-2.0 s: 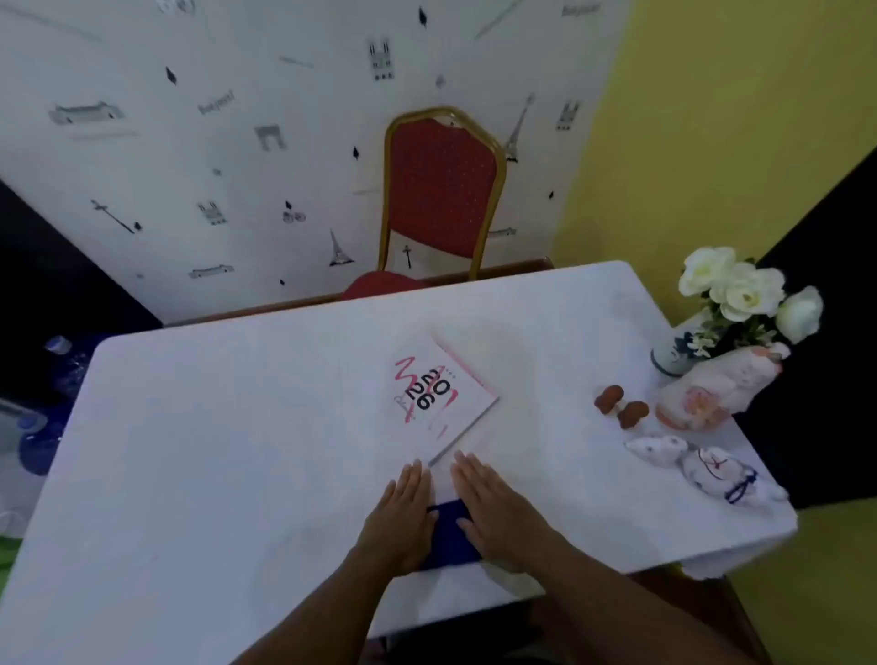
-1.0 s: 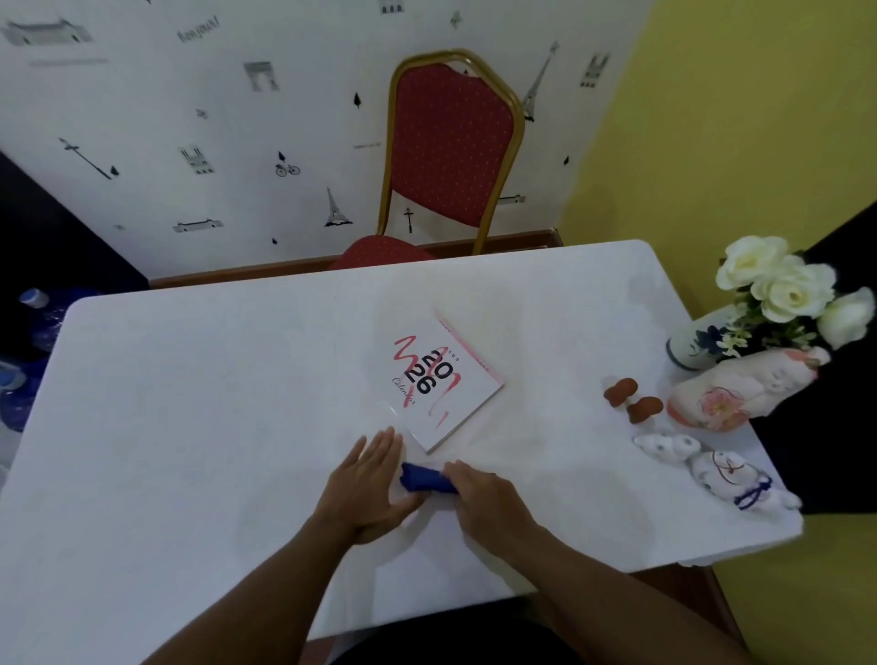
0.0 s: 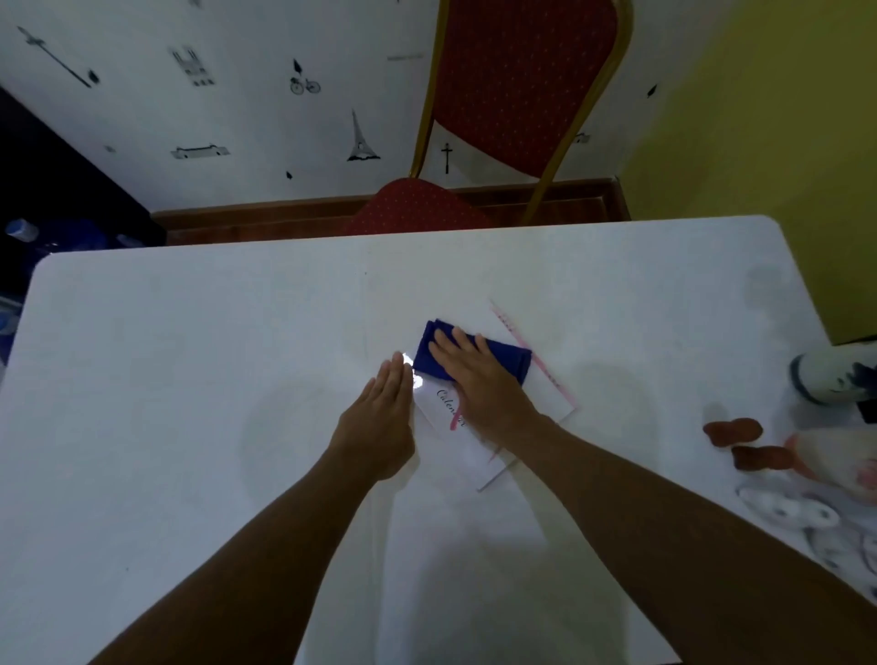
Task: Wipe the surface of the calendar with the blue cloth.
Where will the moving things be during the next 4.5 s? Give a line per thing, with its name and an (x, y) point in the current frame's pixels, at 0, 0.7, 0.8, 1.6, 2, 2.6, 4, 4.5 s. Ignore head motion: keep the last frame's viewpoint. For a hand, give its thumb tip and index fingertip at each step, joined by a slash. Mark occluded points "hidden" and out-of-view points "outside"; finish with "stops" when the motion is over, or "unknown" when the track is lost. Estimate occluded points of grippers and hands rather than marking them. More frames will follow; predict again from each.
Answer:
folded blue cloth: (473, 357) (497, 369) (492, 379) (492, 397) (527, 391) (525, 434) (499, 426) (491, 372)
left hand: (408, 413)/(405, 359) (398, 417)/(404, 358) (402, 416)/(406, 357) (395, 414)/(405, 357) (391, 412)/(405, 356) (391, 409)/(404, 355) (386, 418)/(403, 358) (386, 420)/(405, 359)
right hand: (454, 385)/(438, 340) (486, 397)/(462, 353) (477, 403)/(455, 359) (479, 424)/(456, 379) (524, 413)/(493, 373) (530, 453)/(491, 420) (503, 448)/(463, 419) (481, 402)/(457, 356)

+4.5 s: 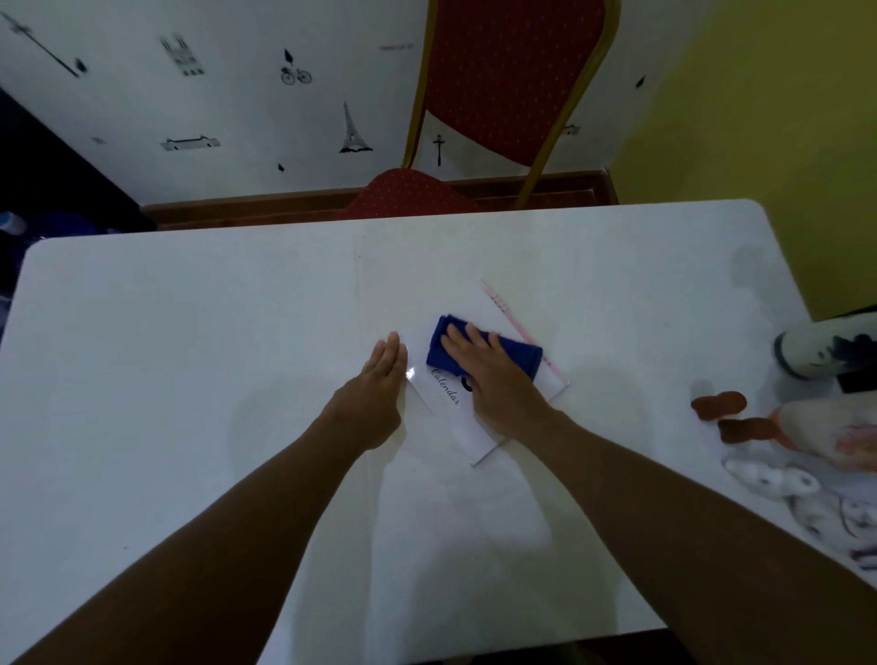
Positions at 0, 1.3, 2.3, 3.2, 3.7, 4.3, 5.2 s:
folded blue cloth: (484, 351) (480, 373) (473, 396) (506, 400) (475, 403) (475, 419) (487, 414)
right hand: (475, 381)/(450, 336) (466, 374)/(461, 335) (457, 411)/(441, 372) (504, 406)/(484, 370) (467, 414)/(447, 376) (461, 436)/(441, 396) (477, 422)/(454, 386)

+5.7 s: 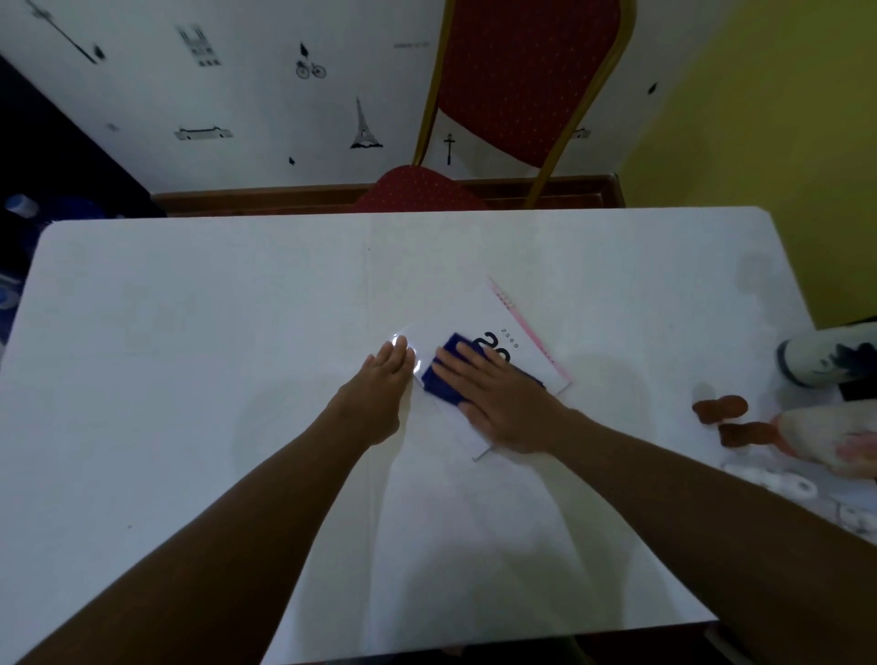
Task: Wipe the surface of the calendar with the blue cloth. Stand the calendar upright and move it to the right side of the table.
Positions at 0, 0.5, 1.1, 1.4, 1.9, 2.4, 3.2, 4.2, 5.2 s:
folded blue cloth: (480, 378) (495, 413) (490, 454) (485, 529) stops
left hand: (391, 406)/(411, 342) (465, 393)/(478, 350) (438, 476)/(468, 450) (472, 592)/(472, 562) (450, 523)/(467, 495) (436, 375)/(429, 333) (451, 386)/(418, 327) (419, 399)/(412, 353) (389, 415)/(401, 368)
right hand: (464, 401)/(443, 361) (516, 399)/(518, 392) (530, 487)/(517, 470) (520, 587)/(507, 557) (509, 534)/(497, 487) (523, 436)/(528, 439) (529, 422)/(549, 402) (548, 421)/(548, 375) (580, 430)/(547, 382)

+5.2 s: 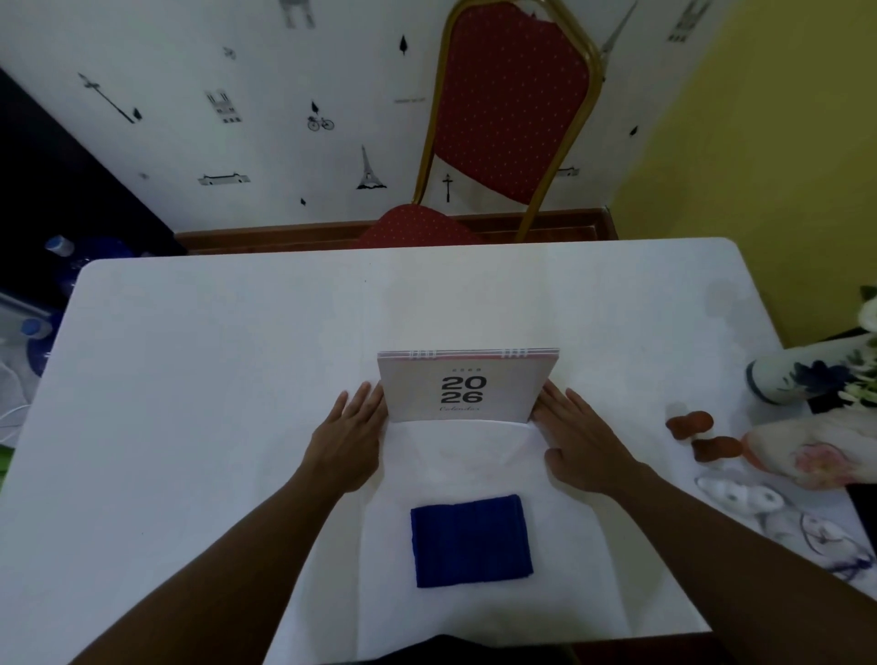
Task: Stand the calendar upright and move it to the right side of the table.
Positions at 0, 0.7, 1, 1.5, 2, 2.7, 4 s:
white 2026 desk calendar: (466, 387) (466, 386) (465, 387) (489, 380) (650, 326) (720, 347) (738, 359)
left hand: (380, 431)/(391, 387) (384, 427)/(393, 381) (397, 425)/(385, 373) (433, 405)/(430, 356) (575, 342)/(580, 280) (644, 330)/(646, 277) (655, 357)/(639, 297)
right hand: (557, 445)/(527, 400) (544, 439)/(524, 393) (545, 446)/(522, 379) (542, 409)/(557, 343) (684, 381)/(712, 321) (747, 399)/(791, 368) (761, 436)/(813, 403)

